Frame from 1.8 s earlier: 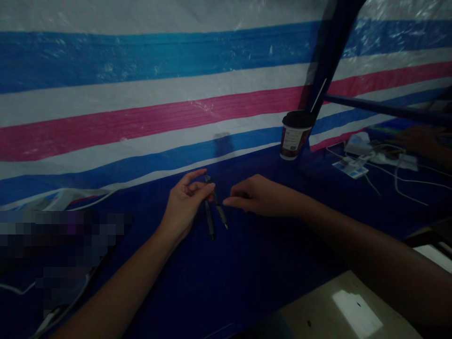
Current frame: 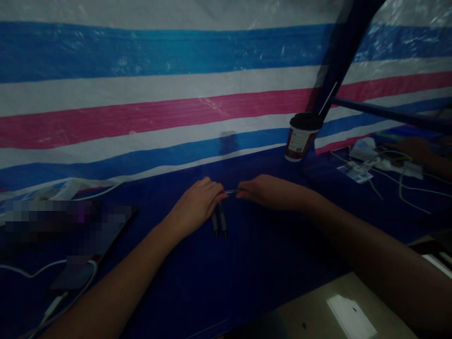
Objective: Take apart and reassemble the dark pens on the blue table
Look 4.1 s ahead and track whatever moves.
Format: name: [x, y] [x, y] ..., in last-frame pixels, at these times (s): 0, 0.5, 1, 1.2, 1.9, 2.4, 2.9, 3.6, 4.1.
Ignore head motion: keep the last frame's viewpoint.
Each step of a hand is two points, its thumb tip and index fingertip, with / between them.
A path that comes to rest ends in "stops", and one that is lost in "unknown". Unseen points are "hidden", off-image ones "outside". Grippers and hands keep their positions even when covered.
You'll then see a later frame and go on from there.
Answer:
dark pen with grey grip: [232, 192] [228, 188] [227, 188] [227, 188] [230, 181] [228, 183] [231, 186] [231, 188] [230, 200]
left hand: [227, 192]/[220, 200] [223, 189]/[217, 202] [222, 189]/[217, 201] [221, 189]/[217, 200] [223, 191]/[224, 195] [223, 192]/[226, 193] [225, 192]/[228, 190] [224, 193]/[228, 190] [221, 190]/[226, 183]
right hand: [237, 196]/[245, 200] [238, 189]/[238, 184] [238, 185]/[242, 184] [239, 183]/[243, 182] [246, 162]/[247, 155] [243, 167]/[242, 162] [239, 174]/[250, 186] [240, 188]/[245, 192] [234, 193]/[239, 201]

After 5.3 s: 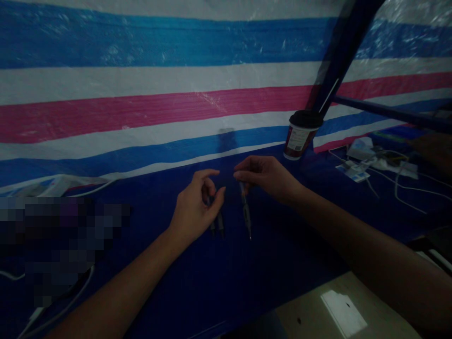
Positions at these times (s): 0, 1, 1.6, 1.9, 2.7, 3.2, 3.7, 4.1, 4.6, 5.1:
dark pen with grey grip: [245, 206] [240, 187] [244, 195] [250, 197] [260, 192] stops
dark pen with grey grip: [220, 222] [220, 222] [219, 211] [219, 200] [216, 184] [219, 180] [224, 186] [225, 186] [225, 184] [222, 179]
left hand: [223, 189]/[221, 174] [229, 186]/[225, 204] [224, 199]/[214, 207] [221, 186]/[217, 198] [214, 178]/[204, 173] [218, 179]/[207, 170] [213, 186]/[212, 193] [215, 186]/[213, 197] [214, 185]/[211, 199] [211, 183]/[210, 195]
right hand: [231, 177]/[236, 173] [231, 178]/[234, 157] [234, 182]/[234, 166] [239, 186]/[236, 171] [238, 174]/[243, 175] [231, 188]/[237, 199] [236, 190]/[247, 200] [237, 184]/[245, 191] [238, 186]/[240, 181] [240, 172]/[243, 177]

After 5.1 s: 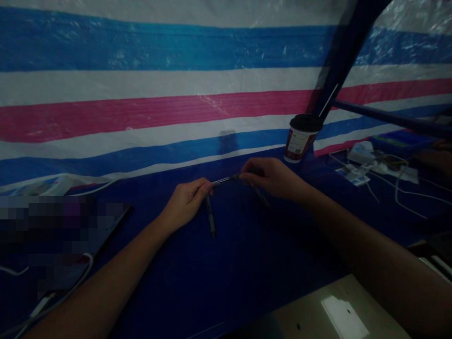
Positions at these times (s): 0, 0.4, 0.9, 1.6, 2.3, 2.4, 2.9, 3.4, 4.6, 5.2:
dark pen with grey grip: [223, 181] [227, 176] [226, 173] [227, 177] [227, 183] [229, 185] [230, 186] [231, 197] [253, 191] [253, 199]
left hand: [212, 184]/[211, 197] [218, 189]/[220, 189] [216, 190]/[219, 187] [217, 189]/[221, 187] [219, 191]/[224, 189] [218, 191]/[225, 190] [219, 190]/[223, 187] [229, 186]/[218, 176] [216, 188]/[209, 188] [216, 187]/[215, 178]
right hand: [240, 174]/[244, 179] [249, 155]/[249, 151] [249, 155]/[252, 151] [239, 173]/[246, 178] [239, 183]/[242, 181] [240, 184]/[243, 187] [240, 186]/[241, 192] [228, 202]/[220, 174] [234, 183]/[234, 161] [234, 193]/[237, 174]

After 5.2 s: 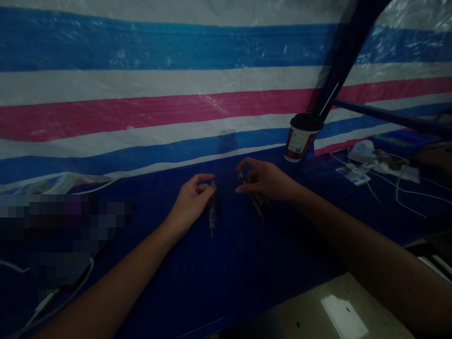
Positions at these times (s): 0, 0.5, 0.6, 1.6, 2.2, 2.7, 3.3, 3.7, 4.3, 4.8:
dark pen with grey grip: [252, 198] [253, 197] [253, 194] [254, 196] [244, 202] stops
dark pen with grey grip: [212, 208] [215, 206] [217, 205] [220, 206] [223, 204] [222, 183] [225, 192] [225, 187] [223, 184] [224, 181]
left hand: [216, 186]/[214, 177] [215, 182]/[213, 175] [215, 183]/[214, 175] [218, 183]/[217, 174] [215, 183]/[212, 175] [212, 177]/[204, 175] [218, 191]/[216, 200] [217, 187]/[215, 200] [215, 186]/[215, 197] [212, 184]/[215, 195]
right hand: [234, 192]/[237, 173] [233, 185]/[240, 169] [234, 184]/[240, 167] [235, 175]/[236, 167] [234, 180]/[229, 166] [228, 195]/[235, 200] [235, 199]/[239, 197] [236, 188]/[243, 194] [238, 183]/[240, 180] [239, 175]/[242, 173]

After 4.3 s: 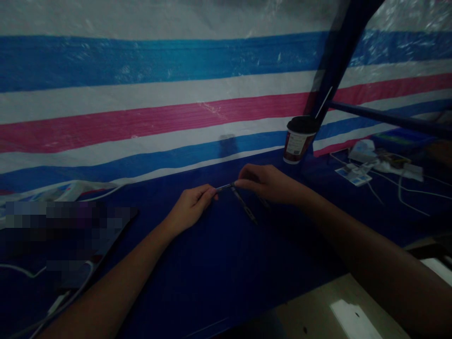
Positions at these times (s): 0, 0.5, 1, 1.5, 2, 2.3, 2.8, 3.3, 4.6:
dark pen with grey grip: [224, 187] [224, 185] [230, 182] [228, 183] [227, 186] [227, 186] [227, 188] [221, 188] [213, 202]
left hand: [215, 190]/[216, 201] [213, 188]/[216, 199] [223, 194]/[224, 200] [222, 194]/[226, 196] [218, 191]/[223, 193] [219, 192]/[223, 192] [218, 191]/[222, 195] [214, 189]/[211, 181] [215, 183]/[206, 175]
right hand: [238, 186]/[240, 183] [238, 178]/[241, 177] [248, 156]/[250, 151] [243, 164]/[243, 160] [239, 170]/[248, 182] [239, 172]/[251, 187] [240, 180]/[249, 190] [236, 184]/[253, 201] [238, 186]/[251, 194]

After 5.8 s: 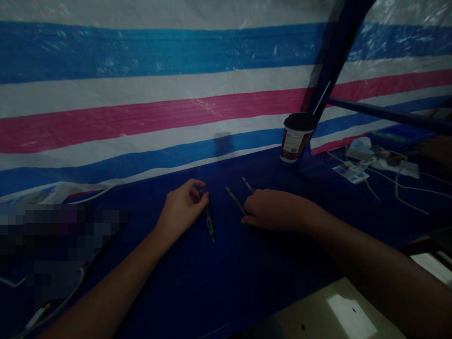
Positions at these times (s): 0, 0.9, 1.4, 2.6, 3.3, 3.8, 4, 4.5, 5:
dark pen with grey grip: [238, 203] [223, 197] [224, 197] [224, 198] [222, 189] [220, 188] [221, 182] [220, 180] [222, 184]
dark pen with grey grip: [208, 217] [207, 227] stops
left hand: [210, 194]/[207, 187] [217, 199]/[215, 200] [218, 201]/[213, 201] [219, 203]/[217, 201] [214, 194]/[215, 193] [211, 193]/[215, 192] [212, 193]/[215, 192] stops
right hand: [243, 222]/[253, 218] [227, 201]/[252, 209] [232, 205]/[244, 207] [230, 204]/[237, 200] [230, 191]/[233, 185] [232, 186]/[235, 182] [234, 170]/[238, 166] [237, 164]/[238, 160] [231, 185]/[233, 178]

